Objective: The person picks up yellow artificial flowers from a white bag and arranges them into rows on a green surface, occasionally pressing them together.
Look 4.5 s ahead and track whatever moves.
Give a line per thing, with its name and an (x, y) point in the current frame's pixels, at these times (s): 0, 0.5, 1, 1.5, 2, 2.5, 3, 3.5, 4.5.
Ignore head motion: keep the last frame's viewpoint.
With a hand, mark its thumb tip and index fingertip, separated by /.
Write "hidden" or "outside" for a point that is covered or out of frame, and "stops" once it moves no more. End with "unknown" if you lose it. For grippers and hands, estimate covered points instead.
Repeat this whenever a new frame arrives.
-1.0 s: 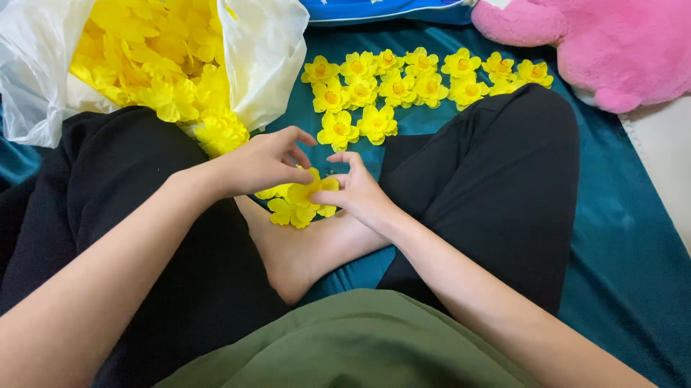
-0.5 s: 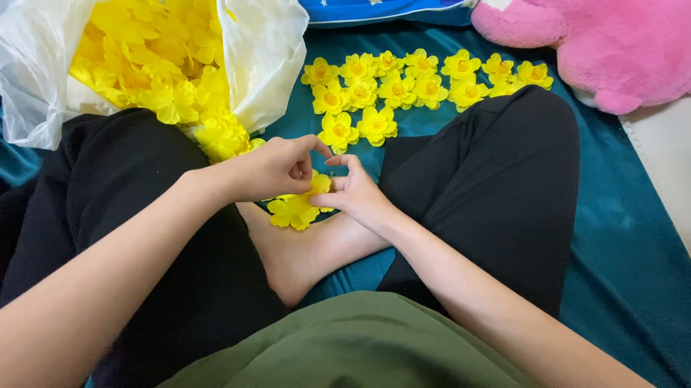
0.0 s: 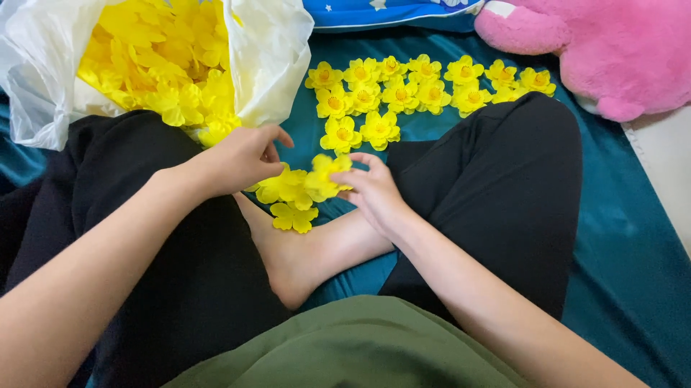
yellow artificial flower: (327, 177) (338, 168) (336, 168) (337, 164) (335, 165) (329, 169) (326, 172) (328, 170) (322, 181)
yellow fabric petal layer: (294, 217) (294, 217) (294, 223) (274, 199) (286, 182) (288, 173) (305, 169) (317, 168) (312, 181)
left hand: (284, 174)/(292, 150) (292, 213)/(271, 201) (298, 215)/(273, 195) (269, 186)/(279, 185) (268, 178)/(284, 178) (284, 153)/(282, 151) (300, 178)/(295, 131) (317, 172)/(314, 143) (312, 178)/(315, 157)
right hand: (329, 175)/(348, 154) (339, 163)/(356, 148) (338, 163)/(350, 146) (342, 158)/(348, 143) (340, 160)/(344, 144) (334, 164)/(338, 146) (328, 174)/(334, 147) (328, 175)/(339, 147) (322, 183)/(335, 158)

